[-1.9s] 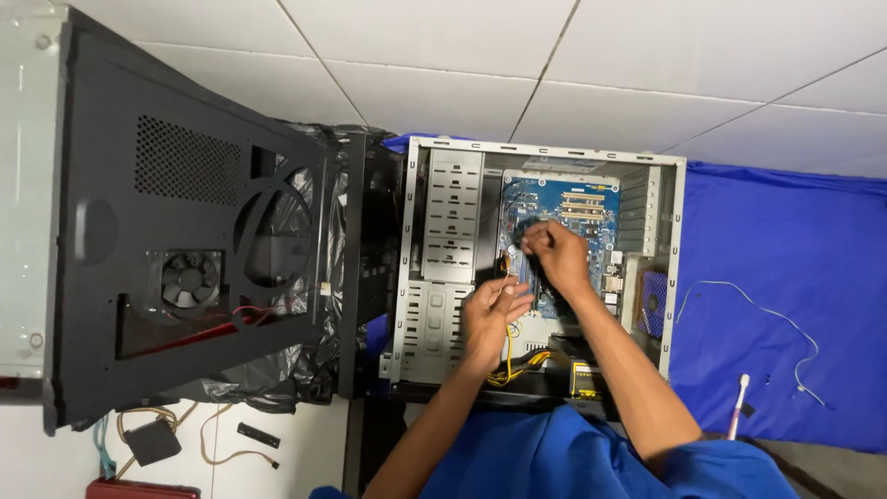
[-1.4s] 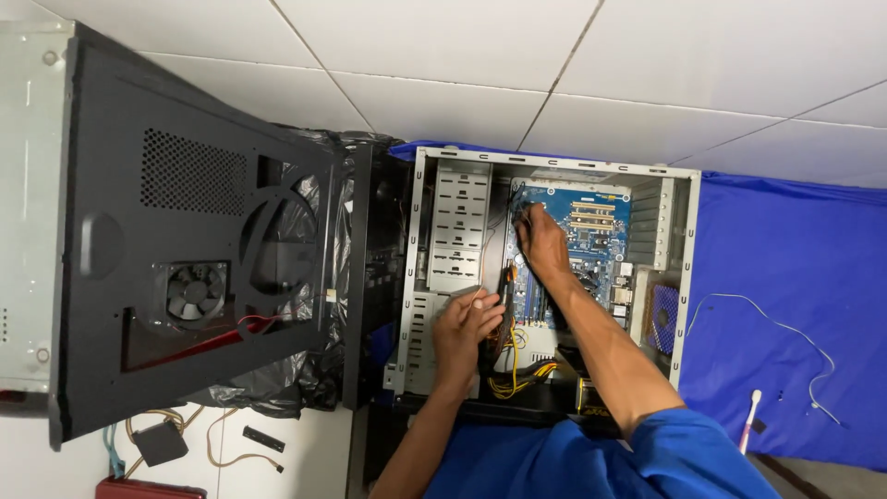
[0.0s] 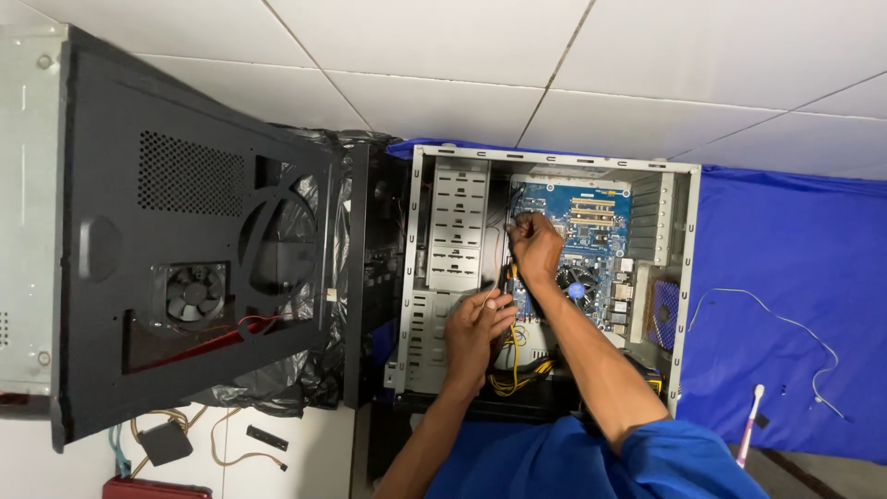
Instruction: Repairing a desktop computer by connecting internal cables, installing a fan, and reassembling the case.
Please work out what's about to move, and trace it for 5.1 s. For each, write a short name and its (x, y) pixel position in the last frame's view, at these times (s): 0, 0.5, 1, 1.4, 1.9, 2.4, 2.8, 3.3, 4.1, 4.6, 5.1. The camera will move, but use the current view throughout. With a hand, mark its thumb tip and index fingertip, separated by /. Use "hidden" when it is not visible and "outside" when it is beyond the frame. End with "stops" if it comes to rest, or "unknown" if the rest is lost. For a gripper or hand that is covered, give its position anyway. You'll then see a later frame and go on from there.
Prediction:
thin front panel connector wires: (511, 223) (514, 219) (514, 216) (512, 247) (521, 301) (522, 312) (516, 250) (513, 207) stops
left hand: (490, 302)/(496, 292) (487, 301)/(491, 291) (486, 301)/(491, 292) (491, 297)/(499, 290) (514, 319)/(524, 321) (511, 322)/(519, 315) (473, 310)/(467, 279) (422, 324)/(397, 296) stops
right hand: (509, 231)/(520, 227) (518, 226)/(520, 222) (518, 223)/(521, 219) (513, 250)/(521, 250) (527, 307)/(522, 300) (527, 330)/(525, 319) (525, 266)/(529, 265) (537, 225)/(523, 217) (522, 221)/(523, 222) (521, 216)/(520, 219) (521, 214)/(516, 207)

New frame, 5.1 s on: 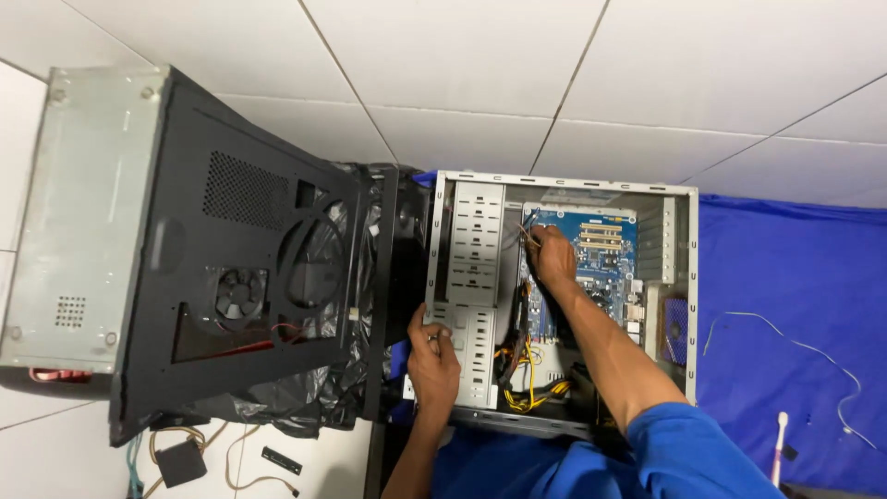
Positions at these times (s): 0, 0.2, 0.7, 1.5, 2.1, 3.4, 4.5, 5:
thin front panel connector wires: (527, 231) (527, 235) (529, 245) (537, 254) (548, 258) (524, 217) stops
left hand: (444, 336)/(422, 306) (444, 339)/(423, 311) (451, 351)/(440, 326) (531, 267)/(532, 256) (540, 270)/(540, 266) (489, 226)/(492, 223) stops
right hand: (536, 242)/(532, 236) (532, 242)/(532, 239) (525, 253)/(532, 250) (531, 255)/(534, 251) (546, 275)/(549, 262) (526, 244)/(531, 244) (531, 242)/(534, 244) (534, 247)/(536, 242)

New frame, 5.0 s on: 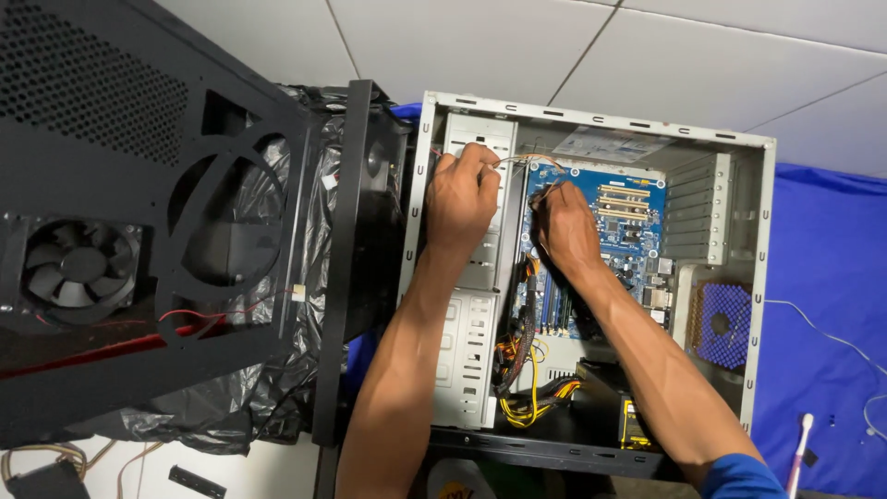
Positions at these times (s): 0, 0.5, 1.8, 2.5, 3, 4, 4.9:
thin front panel connector wires: (536, 162) (542, 163) (553, 173) (540, 156) (539, 151) (544, 153) (530, 170)
left hand: (493, 172)/(496, 168) (493, 173)/(500, 169) (528, 197)/(539, 188) (504, 181)/(505, 153) (503, 178)/(504, 149) (506, 185)/(503, 156) (427, 226)/(415, 211)
right hand: (542, 212)/(545, 204) (545, 211)/(546, 205) (561, 227)/(565, 218) (535, 208)/(547, 212) (533, 205)/(540, 204) (529, 205)/(538, 208) (619, 304)/(629, 287)

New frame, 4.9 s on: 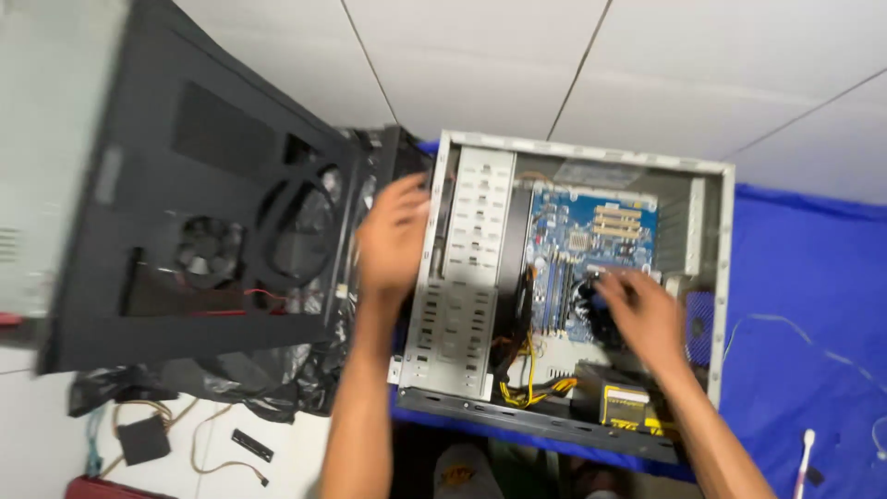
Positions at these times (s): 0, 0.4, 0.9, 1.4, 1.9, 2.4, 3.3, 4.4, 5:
open grey computer case: (565, 294) (572, 296) (557, 283) (558, 286) (559, 287) (559, 287) (559, 287) (555, 274) (563, 282)
black front panel of the case: (395, 159) (395, 159) (395, 159) (395, 159) (395, 159) (395, 159) (401, 254) (365, 278) (416, 278)
yellow and black power cable bundle: (517, 363) (517, 363) (535, 370) (513, 350) (515, 346) (523, 365) stops
left hand: (432, 214)/(423, 203) (423, 393)/(401, 370) (549, 340)/(558, 307) (539, 361)/(530, 367) (539, 372)/(527, 367) (552, 371)/(554, 349) (401, 337)/(382, 298) (368, 339)/(359, 294) (390, 256)/(397, 256)
right hand: (598, 290)/(608, 277) (748, 444)/(753, 428) (683, 417)/(696, 401) (677, 425)/(693, 401) (776, 472)/(781, 457) (706, 441)/(723, 427) (489, 445)/(481, 429) (417, 319)/(422, 319) (422, 323)/(424, 334)

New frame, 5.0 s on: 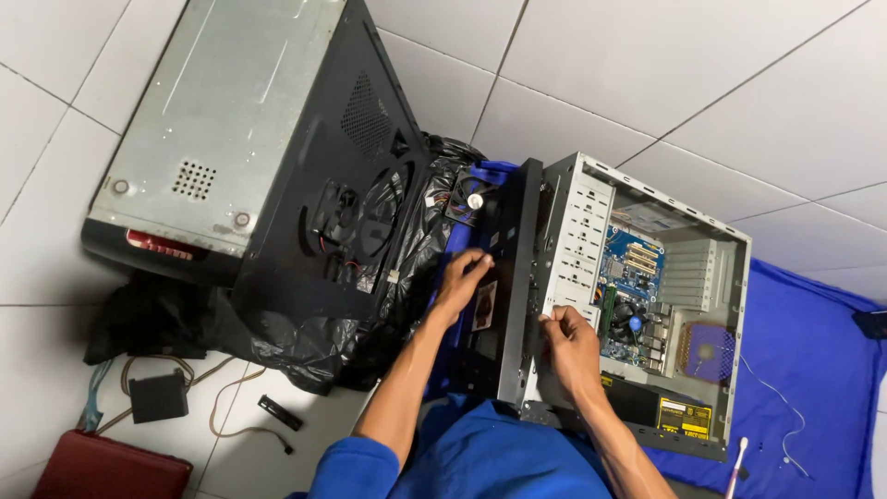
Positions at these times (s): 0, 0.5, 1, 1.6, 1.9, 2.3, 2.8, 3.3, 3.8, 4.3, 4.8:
open grey computer case: (638, 305) (643, 303) (644, 303) (644, 303) (645, 305) (647, 306) (649, 318) (643, 322) (640, 305) stops
black front panel of the case: (502, 281) (514, 277) (514, 275) (513, 278) (514, 277) (517, 285) (522, 287) (515, 287) (520, 271) (523, 279) (518, 282)
left hand: (492, 258)/(490, 258) (498, 241)/(479, 241) (497, 246)/(481, 242) (509, 248)/(486, 245) (502, 251)/(481, 246) (508, 193)/(507, 215) (509, 154)/(539, 174) (538, 125)/(561, 152) (491, 324)/(479, 287) (502, 337)/(486, 295) (419, 331)/(438, 338)
right hand: (542, 322)/(543, 331) (546, 327)/(547, 337) (549, 325)/(547, 334) (541, 320)/(544, 333) (521, 314)/(543, 333) (520, 320)/(551, 337) (527, 324)/(568, 311) (522, 321)/(545, 317) (538, 306)/(543, 334) (549, 313)/(543, 338) (540, 320)/(536, 340)

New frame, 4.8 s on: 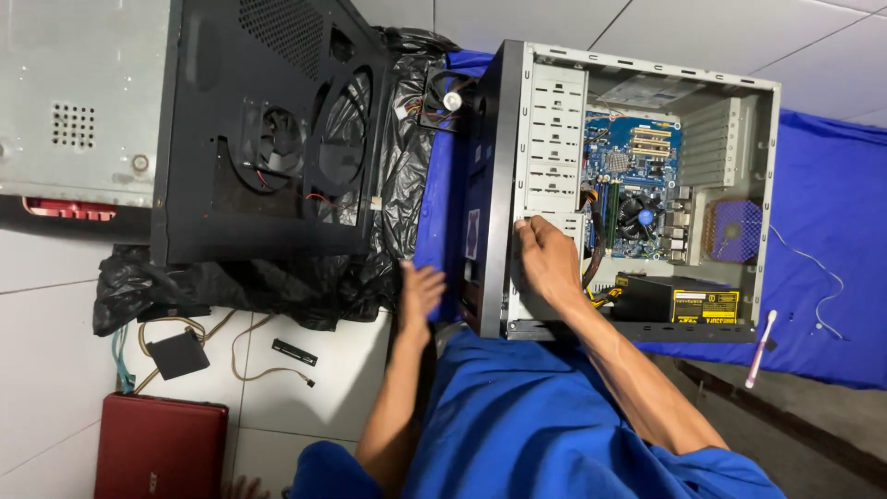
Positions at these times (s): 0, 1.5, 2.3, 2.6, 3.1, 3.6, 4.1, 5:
open grey computer case: (640, 194) (626, 210) (632, 201) (629, 207) (635, 196) (629, 200) (636, 183) (623, 204)
black front panel of the case: (489, 190) (485, 201) (481, 194) (480, 196) (490, 164) (476, 166) (500, 163) (473, 200)
yellow and black power cable bundle: (596, 270) (589, 273) (571, 279) (566, 265) stops
left hand: (403, 263)/(429, 268) (470, 280)/(469, 264) (464, 284)/(456, 269) (510, 314)/(471, 276) (503, 285)/(472, 260) (488, 282)/(459, 262) (541, 300)/(506, 282) (397, 79)/(399, 68)
right hand: (519, 228)/(518, 250) (593, 269)/(579, 271) (585, 313)/(586, 312) (586, 348)/(607, 331) (577, 336)/(591, 311) (569, 312)/(580, 314) (621, 297)/(624, 311) (579, 282)/(587, 308)

